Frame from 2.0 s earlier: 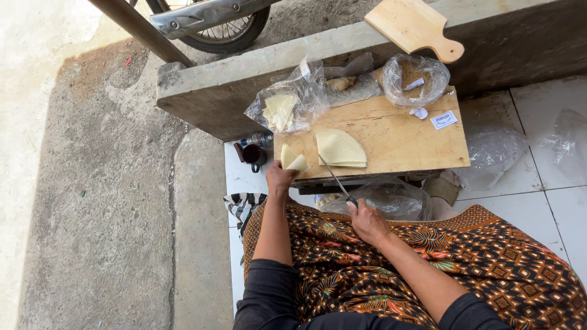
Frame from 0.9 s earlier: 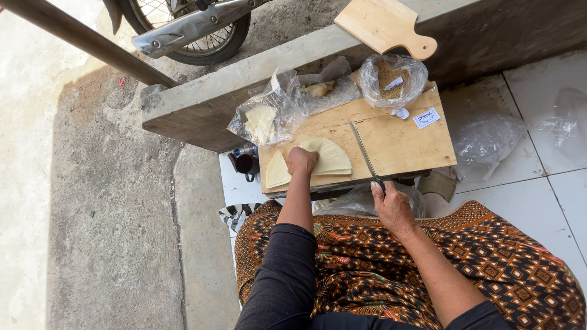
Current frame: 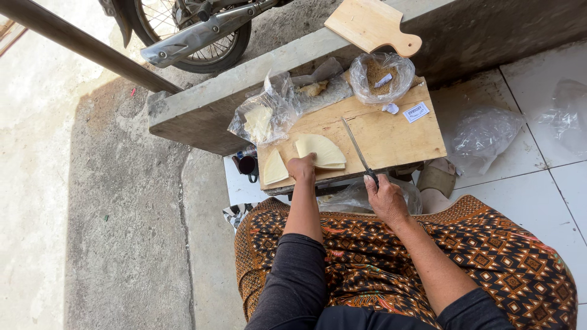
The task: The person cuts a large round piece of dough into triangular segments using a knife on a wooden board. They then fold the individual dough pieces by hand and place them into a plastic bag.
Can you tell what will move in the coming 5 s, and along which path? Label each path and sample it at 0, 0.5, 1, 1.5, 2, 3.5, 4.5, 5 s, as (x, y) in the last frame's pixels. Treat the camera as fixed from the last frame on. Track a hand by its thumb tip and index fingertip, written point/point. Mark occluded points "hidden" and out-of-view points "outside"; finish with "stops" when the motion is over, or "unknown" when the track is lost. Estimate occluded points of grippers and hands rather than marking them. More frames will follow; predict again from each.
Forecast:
knife with black handle: (360, 156) (364, 153) (388, 146) (382, 149) (377, 153) (387, 164) (354, 173) (355, 173)
fan-shaped stack of dough sheets: (321, 152) (322, 141) (336, 152) (339, 152) (342, 158) stops
left hand: (315, 154)/(307, 161) (316, 140)/(308, 139) (333, 158)/(329, 157) (342, 157)/(332, 157) (348, 165)/(337, 164) (361, 154)/(347, 135) (315, 164)/(309, 158) (336, 169)/(327, 156)
right hand: (367, 179)/(375, 185) (371, 175)/(376, 180) (390, 172)/(390, 177) (385, 175)/(386, 180) (381, 177)/(384, 184) (388, 182)/(397, 191) (363, 194)/(371, 199) (363, 194)/(371, 201)

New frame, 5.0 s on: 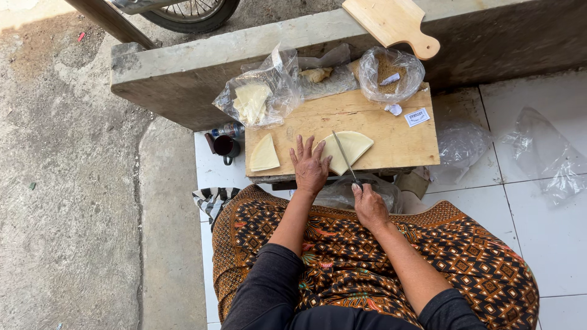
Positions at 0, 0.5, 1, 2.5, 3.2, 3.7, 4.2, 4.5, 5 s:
fan-shaped stack of dough sheets: (345, 150) (345, 150) (345, 150) (345, 150) (345, 150) (345, 150) (353, 150) stops
left hand: (330, 159)/(322, 145) (331, 163)/(320, 145) (310, 156)/(304, 144) (317, 156)/(315, 147) (313, 159)/(311, 150) (328, 160)/(325, 140) (334, 173)/(352, 140) stops

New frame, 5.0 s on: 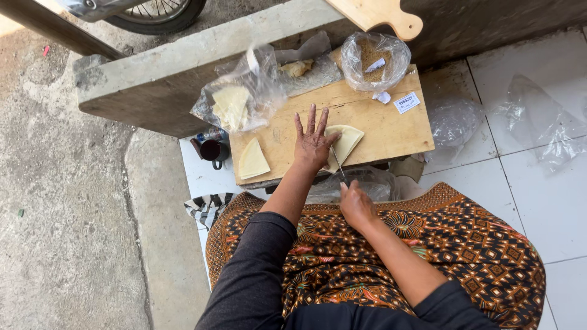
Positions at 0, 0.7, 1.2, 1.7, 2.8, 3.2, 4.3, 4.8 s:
knife with black handle: (338, 165) (338, 170) (352, 188) (423, 128) (397, 119) stops
narrow wedge stack of dough sheets: (252, 160) (252, 160) (252, 160) (252, 160) (252, 160) (252, 160) (252, 160) (263, 175)
fan-shaped stack of dough sheets: (342, 144) (345, 145) (345, 141) (345, 140) (343, 146) (367, 117) (304, 142) (290, 157)
left hand: (323, 167)/(339, 133) (325, 166)/(340, 131) (327, 168)/(340, 130) (328, 171)/(339, 130) (327, 173)/(330, 160) (284, 153)/(277, 139) (245, 153)/(245, 146) (237, 153)/(238, 153)
right hand: (341, 180)/(351, 186) (343, 185)/(354, 189) (361, 209)/(371, 214) (415, 146)/(434, 145) (353, 141)/(365, 130) (370, 122)/(374, 115) (307, 150)/(308, 138) (292, 158)/(276, 134)

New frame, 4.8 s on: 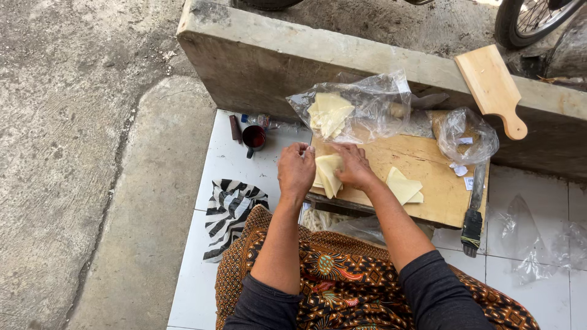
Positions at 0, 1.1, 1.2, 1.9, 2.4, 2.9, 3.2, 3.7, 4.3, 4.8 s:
narrow wedge stack of dough sheets: (320, 179) (422, 148) (442, 123) (372, 118) (359, 105) (344, 111) (334, 94) hidden hidden hidden
fan-shaped stack of dough sheets: (330, 171) (424, 143) (445, 119) (374, 114) (361, 101) (347, 107) stops
thin stack of dough triangles: (403, 188) (403, 188) (403, 188) (403, 188) (403, 188) (403, 188) (403, 188) (405, 174) (424, 194) (438, 192)
left hand: (312, 147)/(306, 147) (328, 144)/(320, 139) (332, 138)/(322, 129) (323, 132)/(318, 119) (323, 137)/(318, 126) (325, 133)/(318, 126) (307, 133)/(296, 120) (359, 207)/(356, 199) (380, 169)/(373, 165) (382, 182)/(378, 177)
right hand: (338, 173)/(332, 145) (427, 153)/(434, 141) (449, 129)/(457, 116) (380, 120)/(378, 104) (360, 108)/(362, 95) (364, 101)/(359, 99) (413, 139)/(415, 135) (393, 161)/(396, 161) (408, 182)/(408, 179) (438, 184)/(439, 180)

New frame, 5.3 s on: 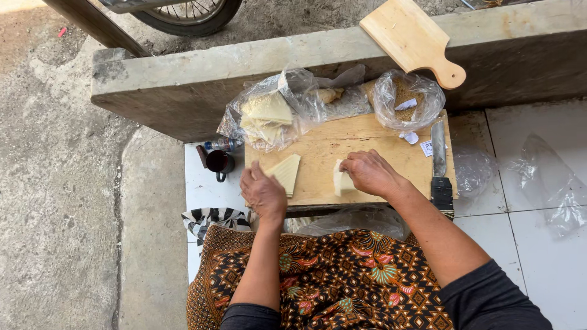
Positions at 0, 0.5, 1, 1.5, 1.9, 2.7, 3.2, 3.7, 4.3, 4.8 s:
thin stack of dough triangles: (285, 174) (270, 177) stops
single triangular dough sheet: hidden (295, 164) (270, 162) (267, 162) (268, 165) (286, 169) (314, 182) (317, 182) (295, 169) (271, 157)
small peeled dough sheets: (342, 179) (337, 177) (342, 181) (309, 164) (320, 180) (331, 178) (339, 176) (345, 175) (321, 177) (328, 184)
left hand: (276, 175)/(259, 162) (288, 166)/(288, 168) (264, 166)/(264, 167) (260, 166)/(261, 167) (260, 167)/(262, 169) (279, 171)/(280, 173) (306, 181)/(307, 184) (309, 183)/(306, 181) (286, 171)/(288, 170) (264, 163)/(265, 161)
right hand: (349, 169)/(344, 169) (344, 179)/(346, 162) (350, 172)/(349, 166) (334, 170)/(333, 164) (347, 180)/(346, 172) (362, 176)/(361, 171) (362, 179)/(369, 175) (363, 183)/(369, 177) (345, 179)/(346, 170) (355, 182)/(356, 179)

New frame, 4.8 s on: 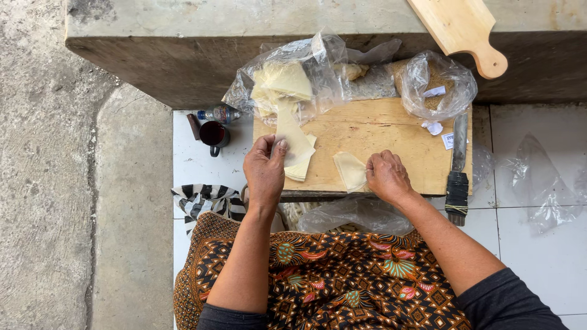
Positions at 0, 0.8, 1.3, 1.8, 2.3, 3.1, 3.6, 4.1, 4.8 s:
single triangular dough sheet: (292, 136) (277, 135) (284, 135) (374, 168) (371, 169) (370, 168) (366, 166) (364, 163) (356, 153)
small peeled dough sheets: (351, 171) (347, 168) (311, 159) stops
plastic wrap with lump of paste: (362, 76) (362, 76) (362, 76) (380, 69) (373, 76) (370, 83) (369, 89) (372, 95) (372, 95)
left hand: (284, 141)/(284, 139) (268, 138)/(271, 136) (277, 140)/(280, 139) (368, 173)/(364, 162) (364, 170)/(359, 164) (363, 173)/(357, 165) (365, 178)/(357, 164) (353, 176)/(353, 166) (350, 176)/(350, 161)
right hand: (370, 171)/(371, 167) (359, 165)/(363, 156) (336, 159)/(340, 158) (387, 102)/(374, 75) (384, 97)/(372, 90) (399, 110)/(387, 93) (395, 101)/(380, 93) (392, 148)/(375, 143) (369, 162)/(370, 152)

